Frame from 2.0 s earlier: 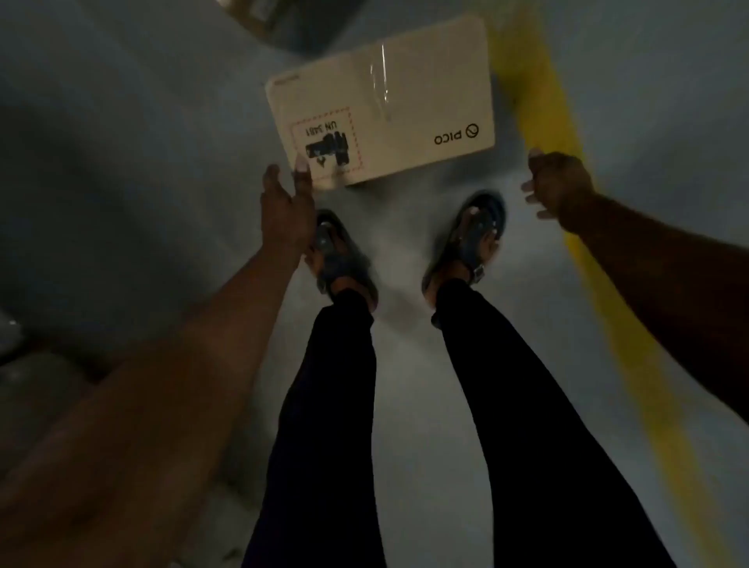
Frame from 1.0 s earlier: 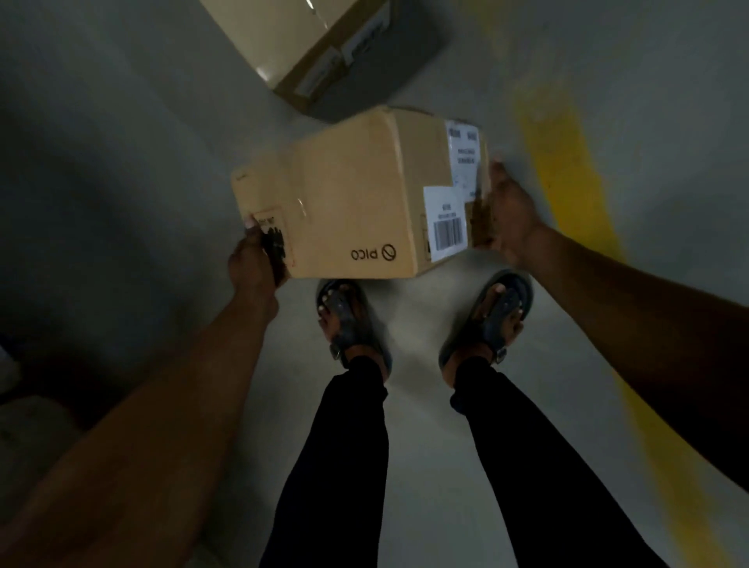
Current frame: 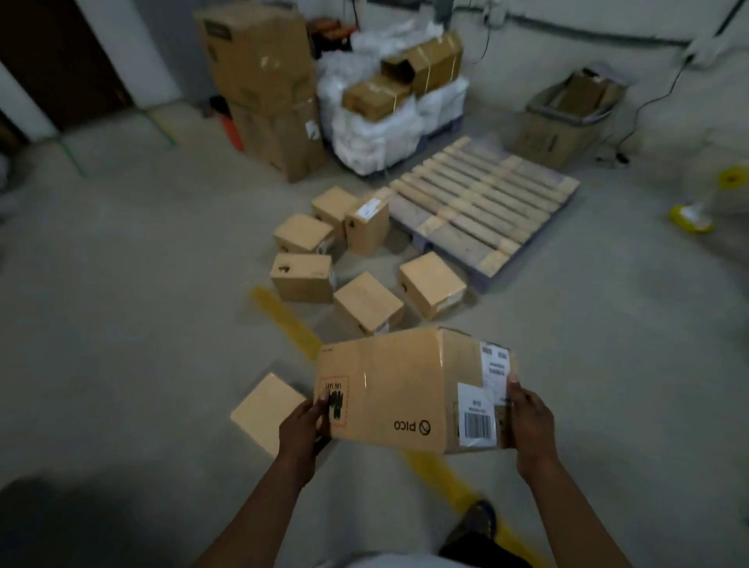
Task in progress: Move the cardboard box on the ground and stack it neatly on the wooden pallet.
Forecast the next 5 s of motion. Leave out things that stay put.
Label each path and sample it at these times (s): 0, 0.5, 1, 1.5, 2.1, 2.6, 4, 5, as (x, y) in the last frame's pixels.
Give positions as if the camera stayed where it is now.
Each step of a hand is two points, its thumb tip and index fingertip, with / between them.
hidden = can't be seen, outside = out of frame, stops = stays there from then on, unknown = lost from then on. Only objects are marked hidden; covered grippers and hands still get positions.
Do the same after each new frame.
small PICO cardboard box: (415, 390) (522, 333) (580, 248) (617, 177) (628, 127) (599, 100) (502, 186) (505, 186)
left hand: (329, 394)/(331, 400) (445, 326)/(445, 332) (510, 238)/(511, 238) (577, 152)/(569, 151) (608, 93)/(584, 102) (589, 61)/(558, 71) (510, 182)/(502, 183) (515, 188)/(509, 191)
right hand: (508, 377)/(499, 396) (616, 346)/(601, 355) (663, 258)/(669, 260) (682, 183)/(696, 179) (686, 126)/(676, 125) (643, 72)/(625, 93) (529, 179)/(525, 181) (537, 179)/(533, 183)

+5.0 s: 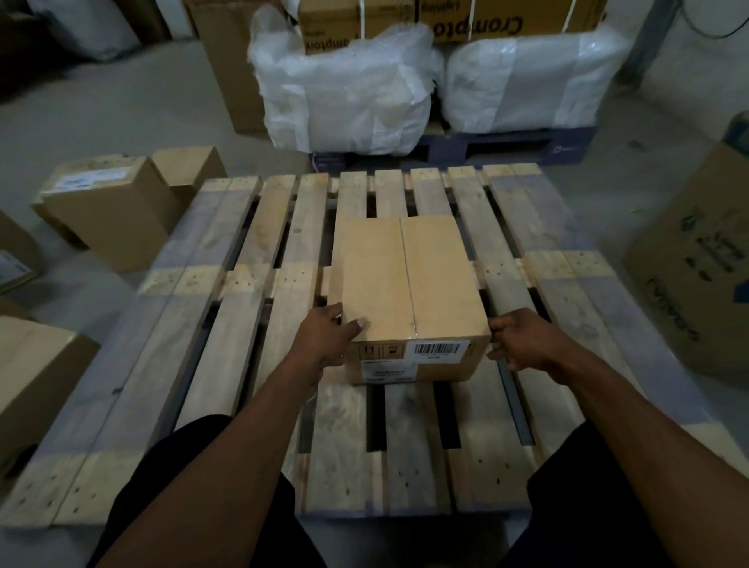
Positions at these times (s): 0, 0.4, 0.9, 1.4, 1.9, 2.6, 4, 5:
small PICO cardboard box: (37, 386) (37, 386) (37, 386) (37, 386) (37, 386) (37, 386) (37, 386) outside
left hand: (363, 316)/(355, 315) (368, 323)/(357, 320) (370, 321)/(346, 310) (396, 350)/(399, 340) unknown
right hand: (501, 339)/(477, 343) (504, 341)/(490, 346) (501, 327)/(488, 337) (461, 342)/(448, 327) unknown

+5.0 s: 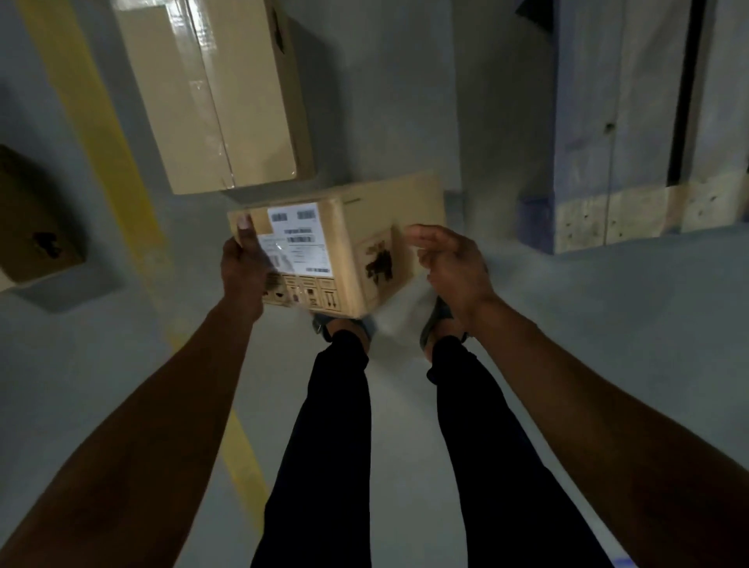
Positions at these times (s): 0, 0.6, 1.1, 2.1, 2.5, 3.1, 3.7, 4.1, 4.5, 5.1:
small PICO cardboard box: (337, 246) (375, 207) (353, 202) hidden hidden hidden hidden outside outside outside
left hand: (242, 215)/(262, 240) (301, 247)/(236, 218) (368, 135)/(343, 131) unknown
right hand: (430, 265)/(408, 239) (427, 154)/(422, 167) (447, 181)/(433, 219) unknown

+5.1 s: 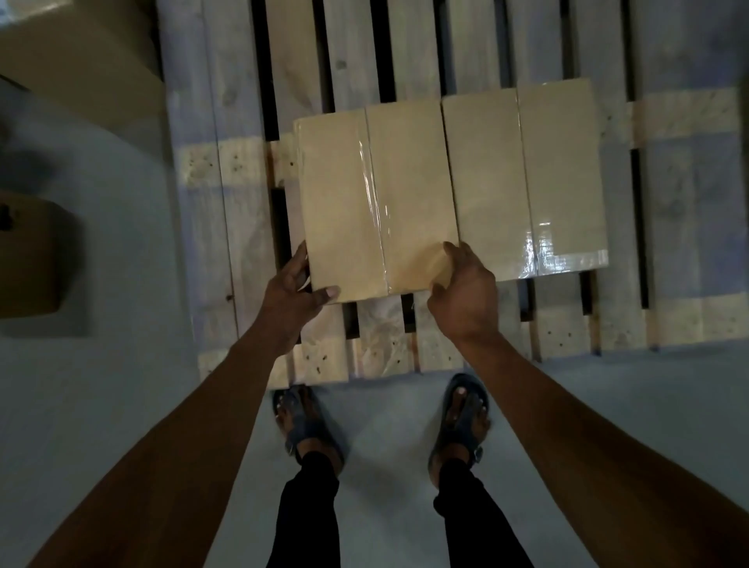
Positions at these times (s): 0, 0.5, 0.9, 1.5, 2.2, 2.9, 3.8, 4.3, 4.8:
small PICO cardboard box: (376, 199) (379, 224) (380, 227) (376, 196) (374, 203) stops
left hand: (337, 296)/(311, 244) (351, 323)/(306, 263) (349, 307)/(307, 254) (348, 307)/(304, 253) (345, 319)/(282, 276) outside unknown
right hand: (438, 290)/(449, 248) (465, 315)/(455, 249) (480, 285)/(459, 241) (469, 289)/(459, 244) (483, 320)/(476, 274) outside unknown

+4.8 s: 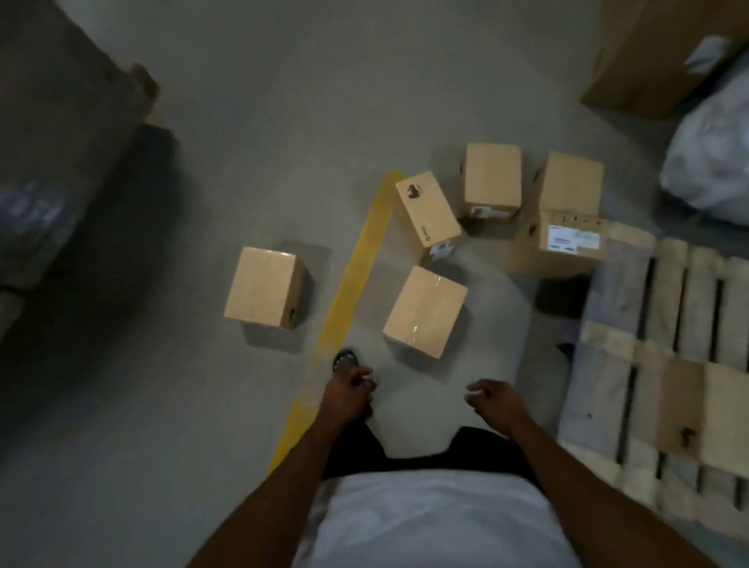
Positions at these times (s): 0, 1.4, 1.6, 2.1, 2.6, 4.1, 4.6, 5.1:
small PICO cardboard box: (426, 312) (422, 352) (402, 347) (379, 329) (424, 328) (382, 340) (420, 307) (606, 278)
left hand: (374, 384)/(374, 380) (405, 317)/(396, 329) (394, 304)/(380, 316) (344, 311)/(353, 317) (378, 303)/(385, 314) (342, 318)/(352, 326) unknown
right hand: (464, 400)/(467, 402) (459, 339)/(454, 336) (445, 340)/(443, 332) (421, 334)/(433, 342) (450, 308)/(455, 314) (435, 322)/(439, 333) (491, 299)/(498, 292) outside

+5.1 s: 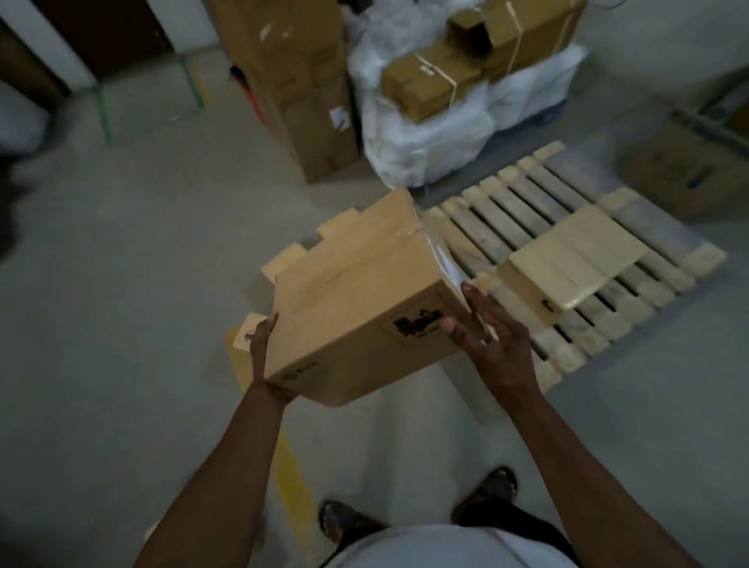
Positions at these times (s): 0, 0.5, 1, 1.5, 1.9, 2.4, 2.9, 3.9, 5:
small PICO cardboard box: (365, 299) (600, 203) (732, 110) outside (704, 81) (658, 48) (544, 148) (549, 197) (538, 189)
left hand: (276, 319)/(299, 312) (483, 167)/(449, 169) (633, 84)/(601, 94) outside/(708, 134) (714, 97)/(659, 114) (674, 62)/(607, 76) (552, 167)/(530, 172) (562, 223)/(531, 225) (570, 215)/(540, 222)
right hand: (443, 323)/(461, 286) outside/(718, 226) outside outside outside/(725, 47) (703, 29)/(676, 33) (567, 155)/(562, 156) (565, 195)/(560, 196) (579, 190)/(578, 190)

